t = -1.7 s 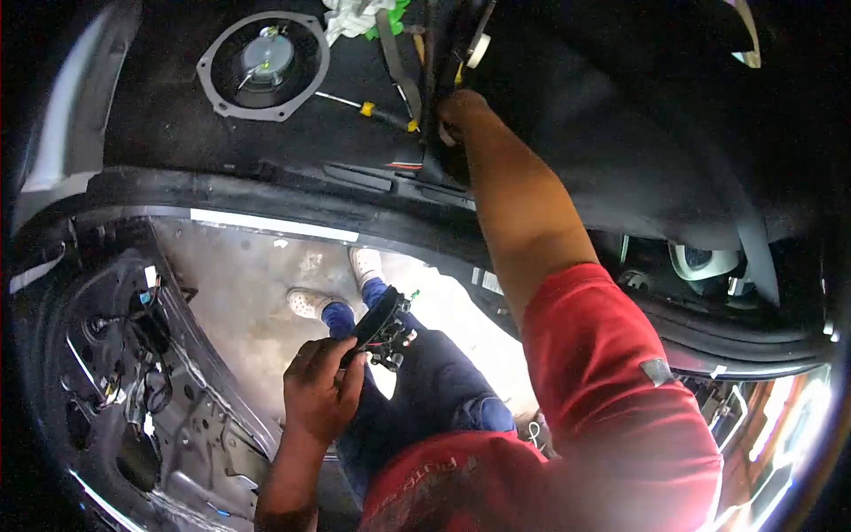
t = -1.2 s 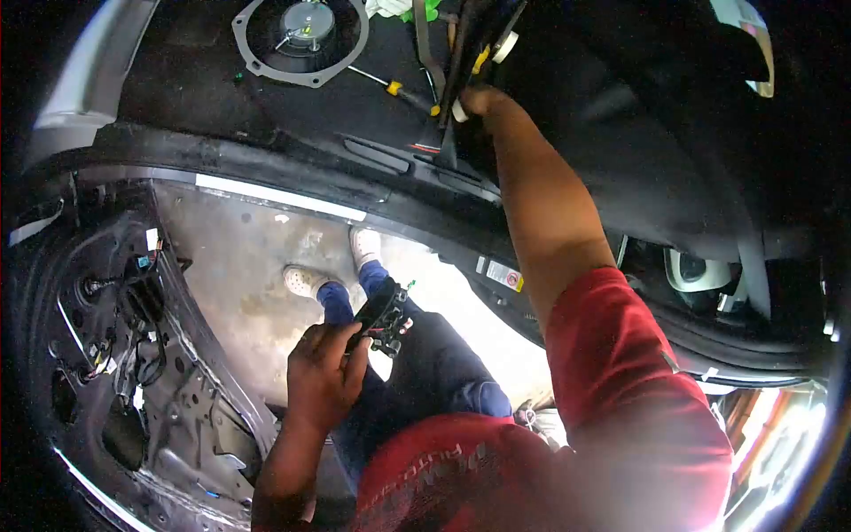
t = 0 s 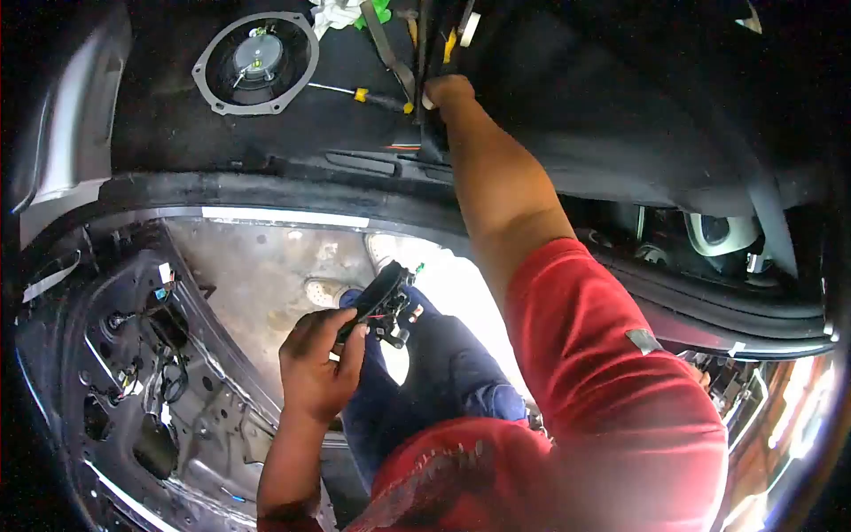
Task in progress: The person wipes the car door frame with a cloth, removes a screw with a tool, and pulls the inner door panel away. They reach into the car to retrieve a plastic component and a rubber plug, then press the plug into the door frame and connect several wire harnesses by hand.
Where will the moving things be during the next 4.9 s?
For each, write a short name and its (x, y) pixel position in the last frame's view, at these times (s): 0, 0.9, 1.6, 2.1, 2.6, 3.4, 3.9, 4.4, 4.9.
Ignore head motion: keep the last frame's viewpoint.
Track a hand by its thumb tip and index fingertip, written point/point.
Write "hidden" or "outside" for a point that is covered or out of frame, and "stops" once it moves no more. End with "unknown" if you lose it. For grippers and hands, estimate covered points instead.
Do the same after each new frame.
black window switch panel with connectors: (382, 305) (340, 198) (358, 71) (363, 89) stops
metal socket wrench with extension: hidden hidden hidden (438, 80) (284, 316) (212, 387) (209, 390) (209, 400) (194, 412)
left hand: (359, 328)/(352, 312) (303, 240)/(292, 218) (350, 101)/(337, 87) (338, 198)/(344, 189) (282, 338)/(277, 323) (170, 399)/(174, 388) (172, 404)/(174, 388) (175, 415)/(176, 409) (166, 428)/(159, 413)
right hand: (425, 91)/(436, 94) (435, 73)/(424, 71) (431, 79)/(444, 75) (441, 90)/(425, 89) (309, 318)/(308, 318) (237, 383)/(237, 384) (236, 386)/(236, 386) (235, 384)/(237, 395) (219, 396)/(224, 408)

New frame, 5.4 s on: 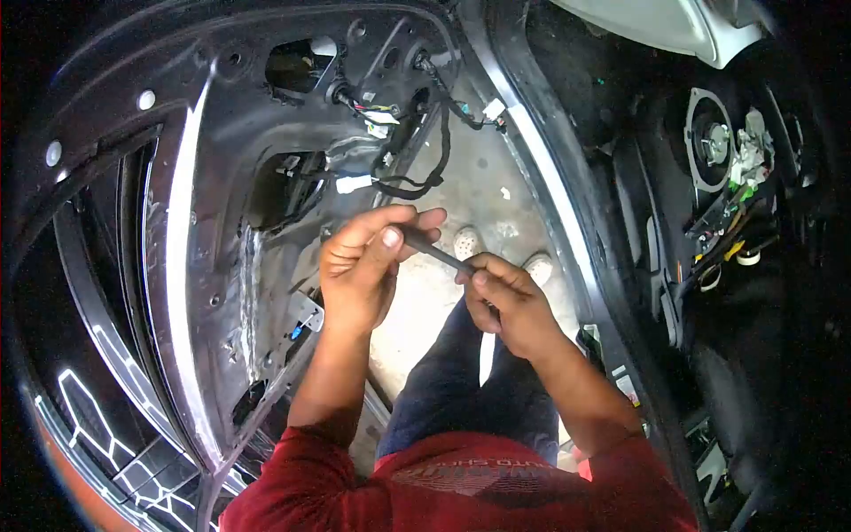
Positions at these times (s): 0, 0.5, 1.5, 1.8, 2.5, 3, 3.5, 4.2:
metal socket wrench with extension: (448, 259) (468, 178) (575, 261) (547, 258) (440, 105) (399, 99) (411, 121) (376, 96)
left hand: (391, 232)/(409, 213) (374, 121)/(305, 47) (318, 117)/(385, 25) (312, 119)/(376, 39) (365, 154)/(376, 77) (450, 293)/(441, 264) (429, 263)/(426, 246) (413, 269)/(413, 260)
right hand: (477, 273)/(460, 284) (498, 205)/(472, 215) (595, 283)/(570, 284) (571, 281)/(545, 283) (478, 134)/(453, 142) (434, 120)/(418, 126) (439, 137)/(424, 128) (389, 121)/(393, 109)

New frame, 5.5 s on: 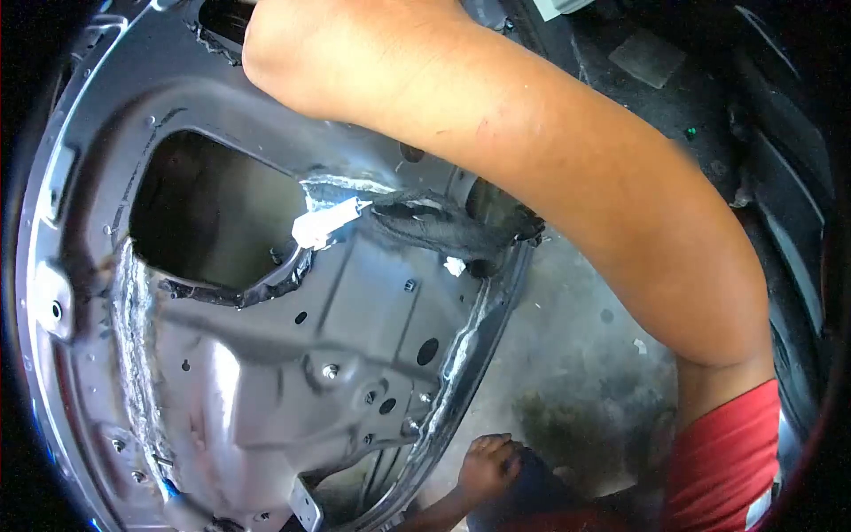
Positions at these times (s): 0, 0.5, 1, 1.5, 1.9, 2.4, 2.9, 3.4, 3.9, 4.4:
metal socket wrench with extension: hidden (265, 1) (255, 11) (234, 23) (249, 28) (269, 15) outside (252, 1) (261, 1) (253, 0)
left hand: (518, 460)/(517, 445) (525, 445)/(530, 433) (205, 147)/(174, 116) (259, 55)/(257, 47) (247, 70)/(252, 50) (258, 24)/(296, 32) outside/(299, 13) outside/(303, 7) outside/(301, 12) outside/(296, 11)
right hand: (298, 16)/(321, 19) (290, 5)/(331, 4) (264, 18)/(289, 18) (239, 41)/(271, 20) (282, 17)/(286, 7) outside/(314, 0) outside outside outside/(316, 6) (317, 23)/(336, 11)

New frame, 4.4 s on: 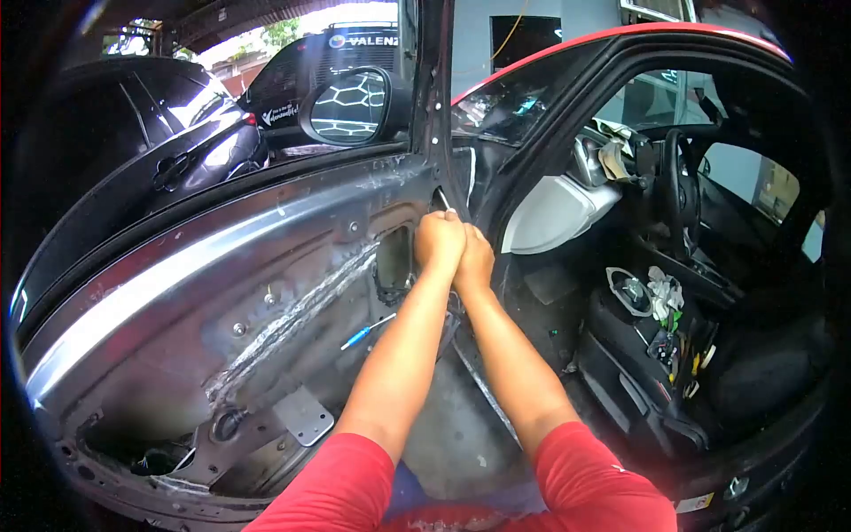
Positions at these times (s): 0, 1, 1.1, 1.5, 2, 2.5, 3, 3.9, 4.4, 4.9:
right hand: (455, 234)/(458, 232) (469, 227)/(462, 224) (471, 224)/(456, 225) (457, 235)/(458, 231) (463, 221)/(447, 224) (461, 231)/(460, 224) (456, 233)/(469, 226) (464, 227)/(459, 230) stops

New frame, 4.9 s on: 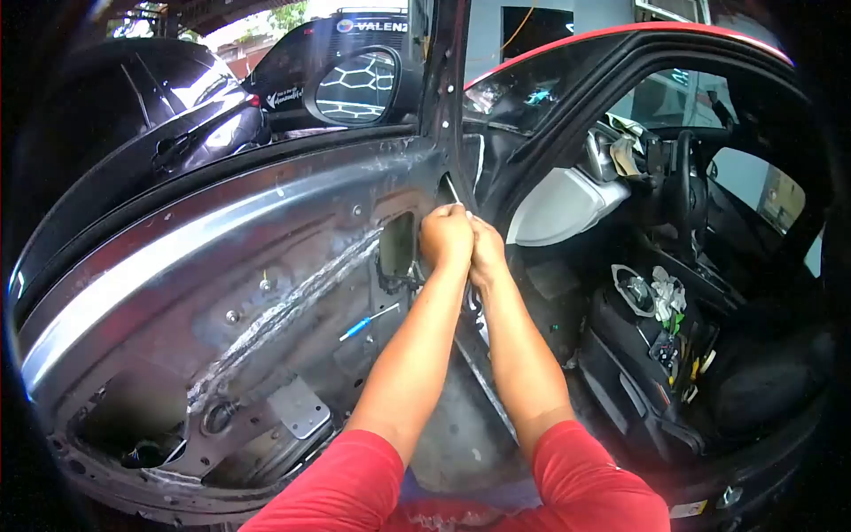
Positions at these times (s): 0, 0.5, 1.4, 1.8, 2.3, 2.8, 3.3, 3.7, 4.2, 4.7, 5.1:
right hand: (467, 216)/(452, 213) (470, 220)/(466, 209) (468, 210)/(453, 214) (472, 215)/(462, 212) (470, 215)/(472, 216) (468, 207)/(452, 211) (473, 214)/(468, 212) (471, 216)/(472, 216) (466, 209)/(452, 210) (470, 217)/(466, 219) (476, 206)/(469, 216)

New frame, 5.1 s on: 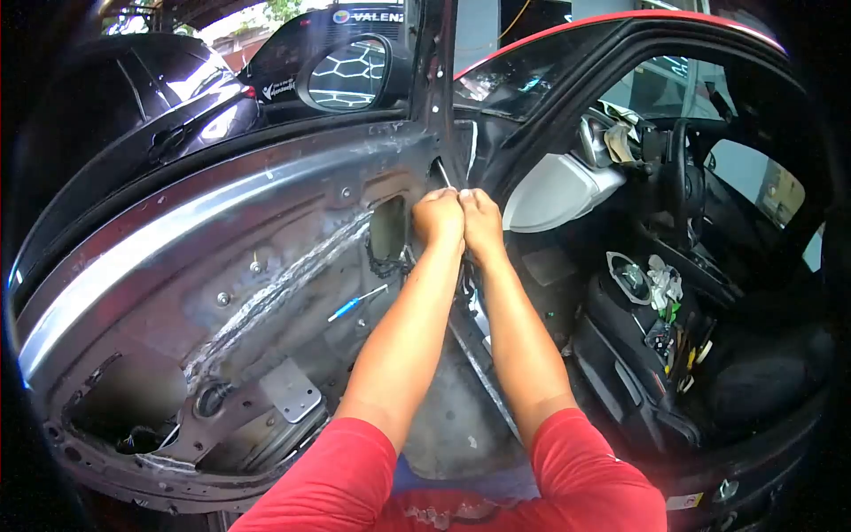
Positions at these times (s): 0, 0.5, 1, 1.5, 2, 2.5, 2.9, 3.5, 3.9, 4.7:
metal socket wrench with extension: (445, 180) (447, 180) (439, 177) (439, 169) (494, 245) (681, 342) hidden hidden hidden hidden
left hand: (450, 188)/(452, 189) (447, 186)/(452, 187) (454, 295)/(447, 273) (411, 426)/(414, 410) (412, 452)/(416, 443) (409, 459)/(425, 445) (560, 440)/(574, 427) unknown
right hand: (468, 190)/(460, 200) (462, 183)/(459, 181) (436, 184)/(446, 187) (440, 172)/(445, 182) (496, 259)/(504, 264) (670, 354)/(673, 353) (650, 389)/(661, 376) outside unknown

